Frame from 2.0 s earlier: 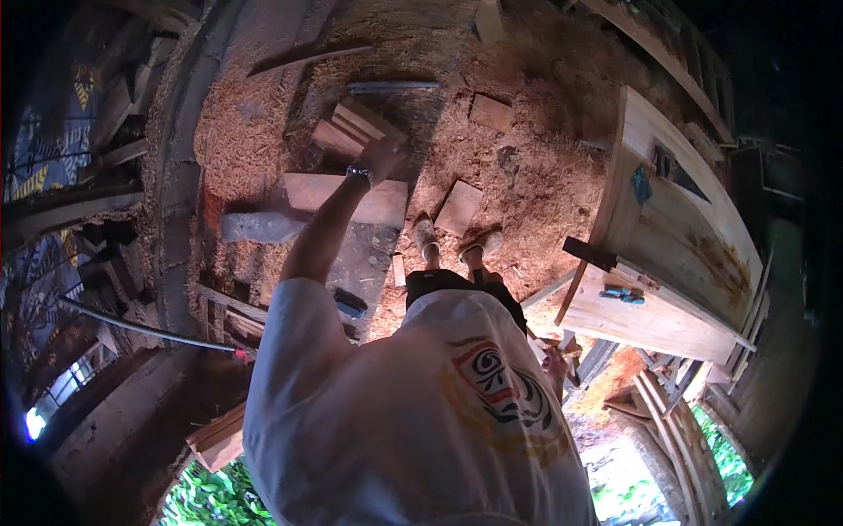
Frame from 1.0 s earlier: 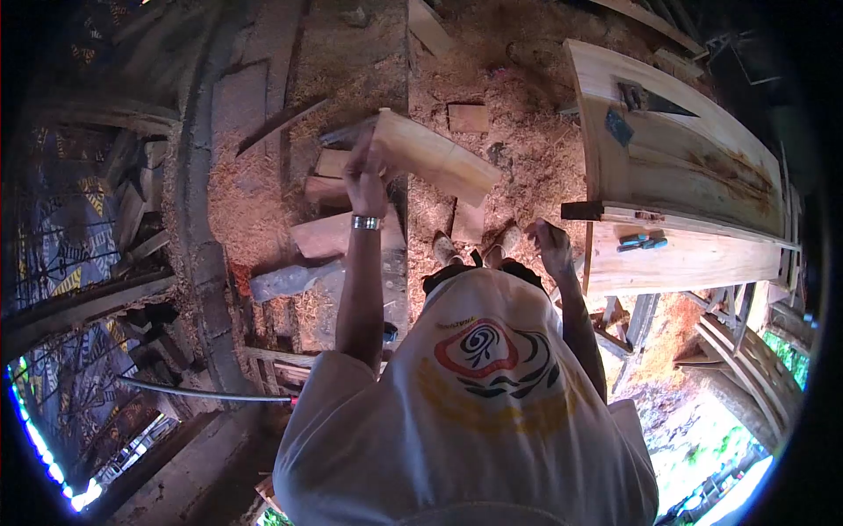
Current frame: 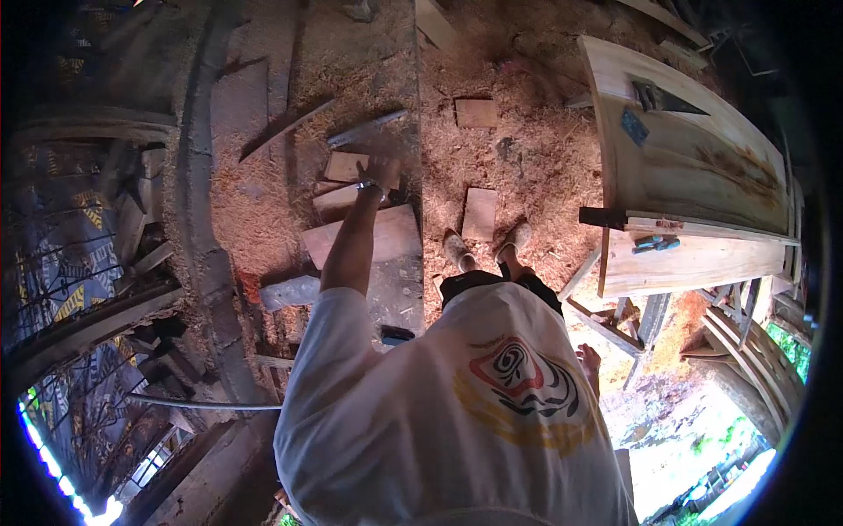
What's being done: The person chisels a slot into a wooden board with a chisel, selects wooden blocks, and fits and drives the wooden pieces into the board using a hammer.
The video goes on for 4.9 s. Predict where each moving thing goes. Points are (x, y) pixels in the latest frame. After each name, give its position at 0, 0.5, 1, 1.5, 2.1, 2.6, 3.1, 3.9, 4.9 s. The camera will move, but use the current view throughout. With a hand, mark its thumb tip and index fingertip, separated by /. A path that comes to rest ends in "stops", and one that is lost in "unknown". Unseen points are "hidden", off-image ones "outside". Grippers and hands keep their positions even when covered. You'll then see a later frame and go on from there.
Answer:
flat yellowish wooden piece: (356, 168) (479, 151) (760, 279) (783, 290) (792, 288) (786, 290) (761, 291) hidden hidden
left hand: (389, 176)/(391, 155) (410, 140)/(402, 120) (510, 177)/(498, 160) (607, 174)/(595, 172) (675, 235)/(670, 226) (672, 232)/(674, 221) (676, 236)/(674, 223) (675, 232)/(669, 222) (683, 235)/(679, 223)
right hand: (584, 342)/(578, 346) (579, 297)/(576, 301) (626, 244)/(626, 211) (720, 267)/(727, 252) (730, 239)/(735, 219) (724, 249)/(728, 229) (713, 237)/(715, 217) (729, 212)/(723, 193) (728, 204)/(724, 183)

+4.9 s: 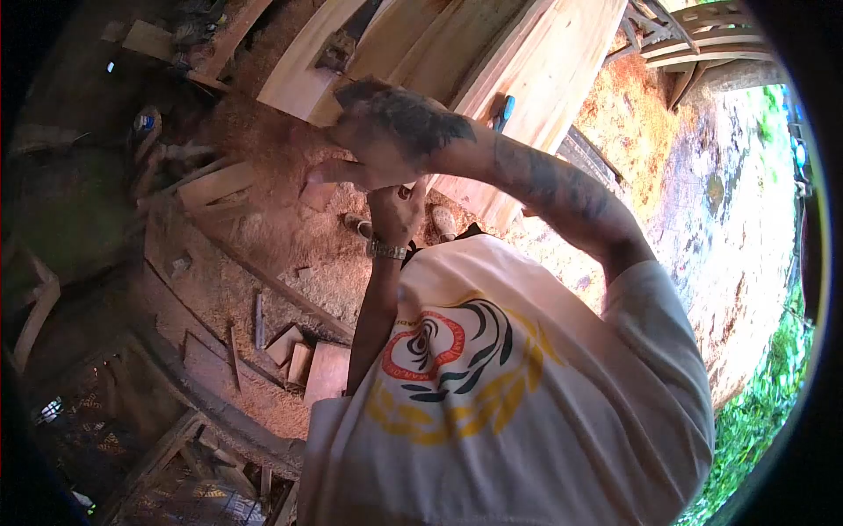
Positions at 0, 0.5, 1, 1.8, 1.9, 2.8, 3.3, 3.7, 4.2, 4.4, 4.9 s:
flat yellowish wooden piece: hidden hidden (393, 166) (421, 161) (427, 166) stops
left hand: (427, 173)/(414, 168) (418, 183)/(413, 180) (402, 235)/(387, 191) (382, 253)/(388, 201) (357, 250)/(372, 210) (271, 234)/(276, 232) (260, 237)/(264, 238) (235, 197)/(238, 203) (206, 116)/(207, 119) (209, 111)/(213, 114) (190, 129)/(192, 132)
right hand: (323, 189)/(325, 142) (315, 185)/(325, 136) (367, 83)/(367, 83) (388, 51)/(412, 95) (398, 27)/(413, 70) (387, 174)/(398, 139) (417, 183)/(433, 138) (407, 165)/(426, 131) (403, 168)/(431, 134) (416, 174)/(438, 139) (397, 130)/(415, 107)

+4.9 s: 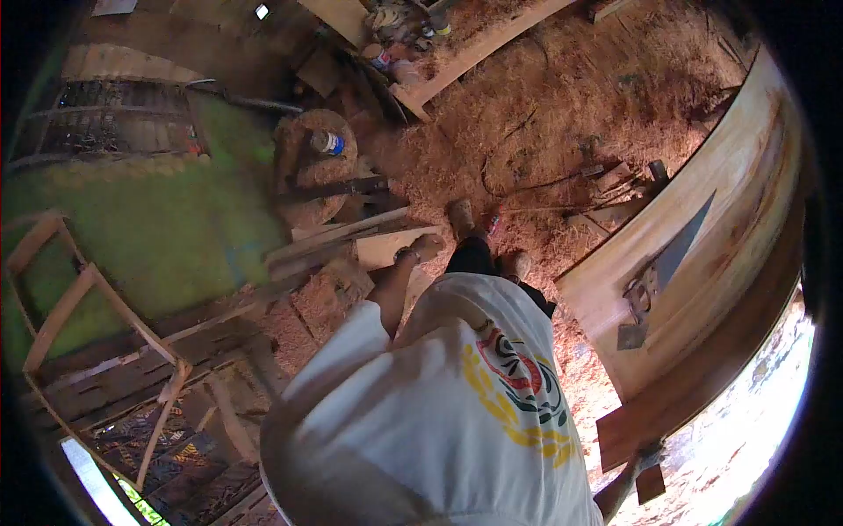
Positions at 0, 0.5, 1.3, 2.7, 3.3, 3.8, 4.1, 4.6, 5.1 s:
claw hammer: hidden hidden hidden (483, 425) (499, 438) (509, 447) (529, 468) (538, 468) (536, 466)
left hand: (444, 245)/(442, 245) (320, 159)/(314, 157) (311, 130)/(310, 123) (484, 461)/(487, 471) (631, 452)/(639, 450) (638, 466)/(654, 452) (644, 457)/(649, 449) stops
right hand: (650, 435)/(665, 429) (531, 316)/(532, 318) (498, 267)/(503, 275) (514, 421)/(510, 417) (489, 420)/(484, 415) (510, 441)/(506, 439) (533, 462)/(528, 458) (538, 462)/(537, 461) (528, 467)/(526, 465)

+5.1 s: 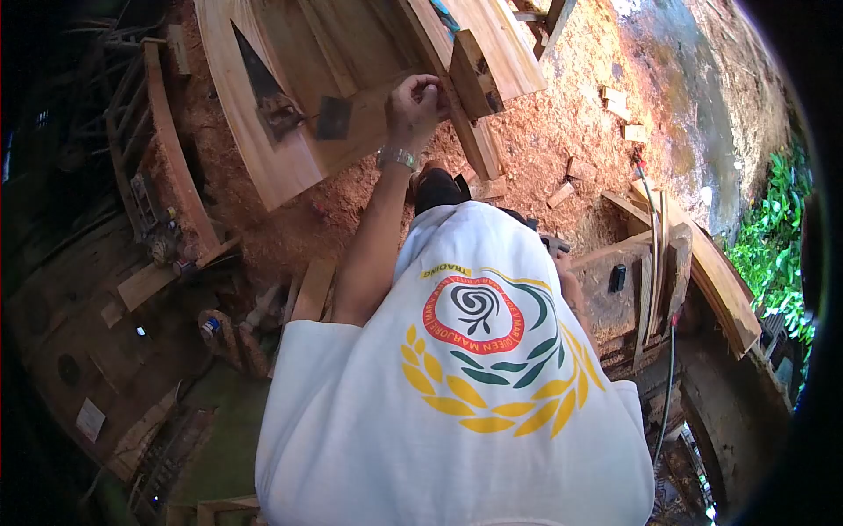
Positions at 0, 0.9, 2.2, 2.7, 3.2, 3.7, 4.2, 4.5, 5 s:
claw hammer: (556, 249) (519, 238) hidden (465, 273) (552, 249) (572, 150) outside outside outside
blue-handled chisel: (446, 16) (446, 16) (454, 32) outside outside outside hidden hidden hidden
left hand: (441, 82)/(443, 86) (434, 70)/(433, 70) (439, 17)/(446, 16) outside outside outside (423, 14)/(451, 17) (421, 25)/(443, 36) (425, 24)/(444, 37)
right hand: (548, 261)/(550, 261) (508, 238)/(514, 242) (409, 269)/(411, 276) (453, 266)/(458, 271) (554, 224)/(568, 224) (532, 130)/(595, 119) outside outside (443, 37)/outside

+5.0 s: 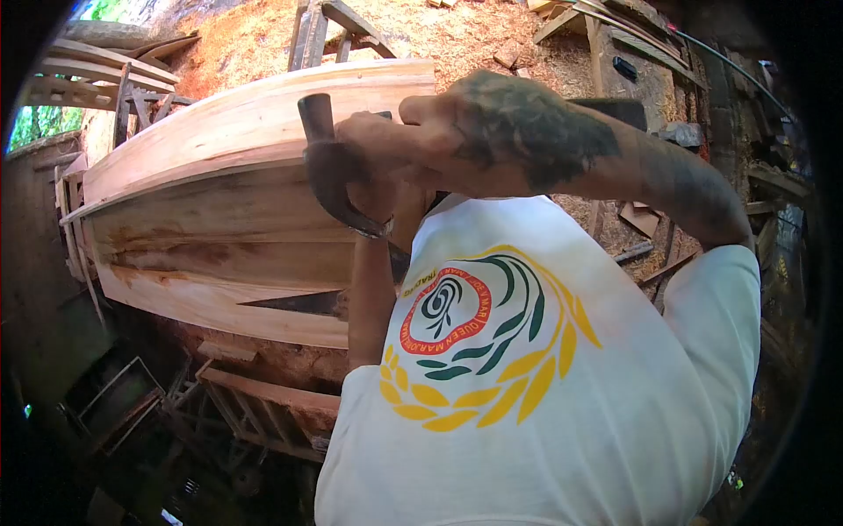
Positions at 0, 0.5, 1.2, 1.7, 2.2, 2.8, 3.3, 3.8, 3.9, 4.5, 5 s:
claw hammer: (375, 155) (371, 150) (533, 70) (568, 51) (564, 49) (612, 98) (656, 156) (610, 146) (633, 154) (601, 144) (608, 146)
blue-handled chisel: hidden hidden (439, 255) (510, 200) (512, 189) (553, 163) (519, 169) (532, 143) (534, 154) (535, 119) (533, 178)
left hand: (354, 156)/(369, 142) (354, 159)/(370, 148) (478, 229)/(418, 219) (532, 188)/(496, 187) (517, 165)/(495, 168) (540, 115)/(531, 132) (509, 154)/(502, 156) (531, 128)/(526, 144) (529, 130)/(522, 144) (543, 121)/(534, 129) (525, 168)/(526, 175)
right hand: (418, 167)/(351, 132) (420, 171)/(370, 133) (509, 58)/(492, 39) (549, 44)/(529, 34) (553, 51)/(528, 39) (625, 107)/(597, 67) (651, 154)/(652, 144) (609, 148)/(583, 141) (634, 154)/(620, 145) (603, 150)/(573, 133) (621, 159)/(590, 133)

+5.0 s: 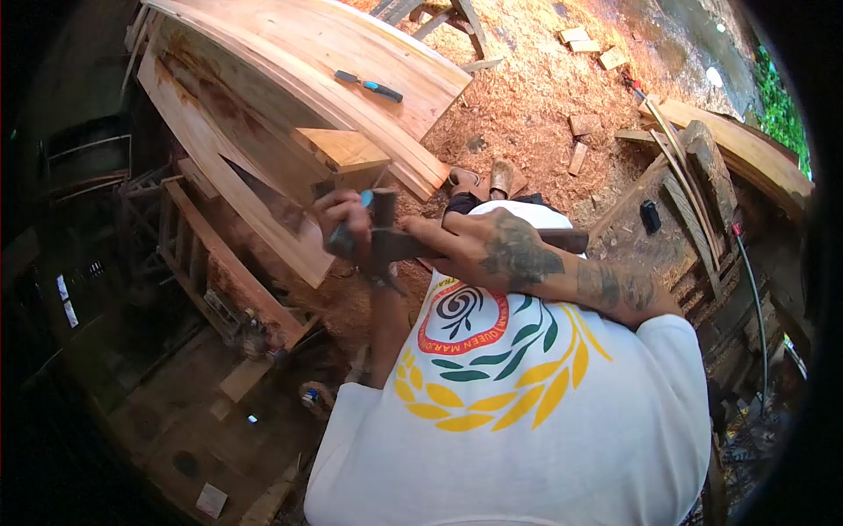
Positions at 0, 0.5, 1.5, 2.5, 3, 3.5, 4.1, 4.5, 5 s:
claw hammer: (428, 245) (518, 177) (512, 163) (268, 126) (325, 126) (320, 134) (241, 66) (260, 118) (229, 76)
blue-handled chisel: (354, 221) (326, 190) (350, 161) (325, 181) (370, 219) (370, 192) (376, 197) stops
left hand: (350, 211)/(354, 215) (336, 175)/(336, 177) (361, 149)/(360, 153) (330, 174)/(318, 169) (373, 213)/(367, 210) (374, 189)/(368, 190) (384, 200)/(375, 197) (375, 196)/(368, 193) (380, 202)/(371, 200)
right hand: (440, 264)/(413, 224) (517, 193)/(514, 159) (509, 177)/(507, 145) (285, 157)/(270, 134) (335, 135)/(338, 126) (325, 148)/(317, 133) (269, 114)/(283, 115) (276, 148)/(268, 126) (253, 127)/(276, 111)

